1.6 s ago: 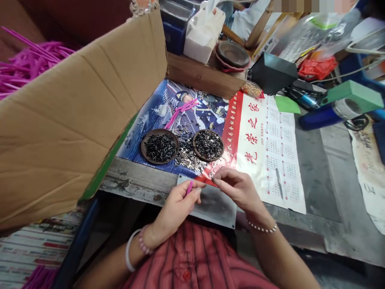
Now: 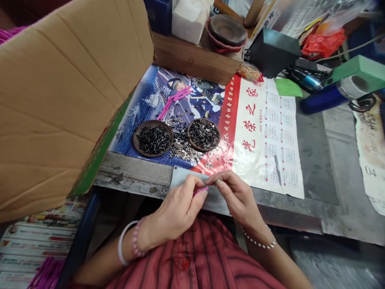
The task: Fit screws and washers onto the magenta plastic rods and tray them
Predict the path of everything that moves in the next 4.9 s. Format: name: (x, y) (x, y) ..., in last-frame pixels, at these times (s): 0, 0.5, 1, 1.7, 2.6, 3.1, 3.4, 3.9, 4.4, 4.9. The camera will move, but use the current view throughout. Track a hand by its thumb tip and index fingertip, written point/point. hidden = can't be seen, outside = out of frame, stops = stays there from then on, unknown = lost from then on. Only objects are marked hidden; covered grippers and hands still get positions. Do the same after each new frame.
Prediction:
magenta plastic rod: (202, 190) (200, 197) (201, 200) (203, 199) (202, 198) (204, 187) (200, 178) (196, 176) (198, 175) (201, 177)
small dark screw: (211, 186) (204, 197) (206, 198) (208, 199) (206, 198) (208, 187) (203, 176) hidden hidden hidden
small metal washer: hidden hidden hidden hidden hidden (227, 157) (207, 175) (207, 176) (207, 177) (204, 178)
left hand: (205, 192)/(207, 190) (195, 198)/(194, 206) (196, 201)/(196, 206) (196, 200)/(196, 206) (198, 197)/(204, 201) (202, 188)/(204, 187) (200, 180)/(201, 178) (198, 178)/(197, 178) (202, 178)/(199, 176) (202, 182)/(201, 179)
right hand: (216, 180)/(211, 184) (204, 193)/(204, 199) (204, 196)/(205, 203) (205, 205)/(204, 197) (230, 161)/(227, 163) (232, 161)/(228, 164) (213, 179)/(207, 175) (208, 180)/(201, 176) (210, 178)/(209, 179) (207, 181)/(205, 180)

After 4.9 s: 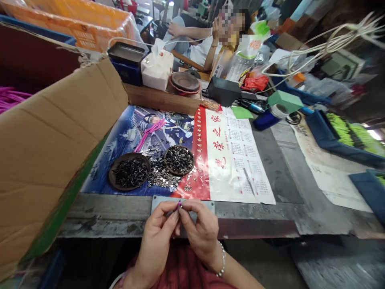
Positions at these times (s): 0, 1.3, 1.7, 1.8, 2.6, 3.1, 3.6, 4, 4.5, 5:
magenta plastic rod: (179, 206) hidden hidden hidden (175, 204) (174, 210) (173, 217) (172, 224) hidden hidden
blue thermos bottle: (269, 117) (266, 116) (254, 108) (243, 105) (237, 109) stops
right hand: (184, 208)/(181, 208) (263, 105)/(290, 99) (252, 103)/(272, 91) (242, 101)/(260, 89) (172, 210)/(175, 215) (170, 224)/(178, 245) (171, 226)/(172, 238) (175, 227)/(168, 228) (172, 225)/(166, 233) (181, 223)/(179, 232)

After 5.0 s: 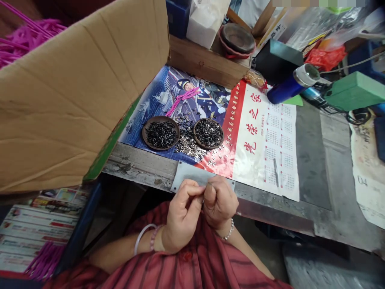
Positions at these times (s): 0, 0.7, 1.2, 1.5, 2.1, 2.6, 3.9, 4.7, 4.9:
magenta plastic rod: hidden (205, 190) (205, 185) (203, 184) (203, 184) (202, 184) (203, 187) (201, 183) (199, 183)
left hand: (200, 195)/(206, 194) (199, 196)/(205, 194) (198, 193)/(204, 191) (197, 191)/(202, 189) (197, 189)/(202, 187) (197, 192)/(202, 189) (200, 191)/(203, 188) (197, 189)/(200, 186) (197, 187)/(199, 185)
right hand: (208, 184)/(203, 192) (216, 184)/(208, 209) (206, 187)/(205, 205) (202, 186)/(200, 196) (201, 187)/(201, 186) (201, 184)/(199, 187) (203, 188)/(204, 190) (201, 187)/(200, 186) (203, 186)/(199, 183)

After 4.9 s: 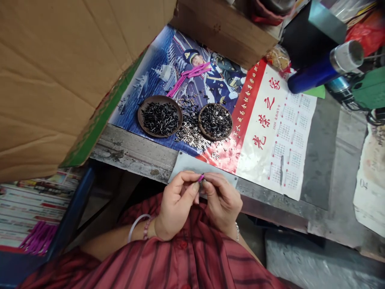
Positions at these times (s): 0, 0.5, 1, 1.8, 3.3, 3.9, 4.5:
magenta plastic rod: (201, 178) (197, 175) (201, 179) (205, 189) (204, 189) (206, 187) (208, 186)
left hand: (198, 183)/(200, 180) (195, 179)/(198, 176) (199, 185)/(201, 181) (204, 192)/(205, 189) (194, 191)/(202, 191) (197, 180)/(202, 183) (208, 190)/(207, 190)
right hand: (205, 182)/(200, 179) (204, 182)/(201, 177) (203, 183)/(203, 181) (206, 192)/(211, 193) (221, 174)/(232, 167) (250, 198)/(249, 194) (206, 191)/(205, 192)

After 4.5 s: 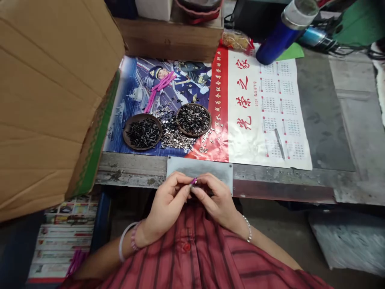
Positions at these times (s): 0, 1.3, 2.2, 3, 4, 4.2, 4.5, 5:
magenta plastic rod: (194, 181) (189, 185) (187, 186) (191, 186) (46, 276) (44, 276) (59, 272) (52, 273)
left hand: (193, 185)/(194, 185) (186, 192)/(188, 187) (184, 193)/(187, 186) (188, 192)/(191, 185) (55, 260)/(58, 262) (40, 270)/(43, 267) (50, 270)/(49, 268) (59, 264)/(51, 266)
right hand: (194, 187)/(194, 188) (188, 184)/(189, 191) (190, 186)/(189, 191) (196, 179)/(196, 185) (170, 196)/(172, 191) (142, 220)/(147, 213) (131, 237)/(134, 235) (129, 242)/(136, 244)

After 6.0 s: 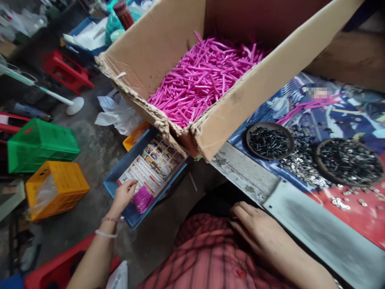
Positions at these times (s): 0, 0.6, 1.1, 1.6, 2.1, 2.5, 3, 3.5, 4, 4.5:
magenta plastic rod: hidden hidden hidden (341, 89) (374, 233) (324, 227) (306, 212) (302, 204) (297, 195) (297, 192)
left hand: (137, 183)/(140, 181) (140, 195)/(150, 190) (280, 171)/(299, 171) (363, 76)/(348, 72) (345, 222)/(346, 231) (332, 230)/(327, 236) (318, 218)/(305, 218) (317, 207)/(297, 209) (314, 200)/(295, 203) (306, 194)/(294, 198)
right hand: (234, 219)/(235, 225) (239, 222)/(241, 230) (287, 234)/(281, 233) (327, 255)/(322, 255) outside/(382, 224) outside outside outside/(378, 135) outside outside

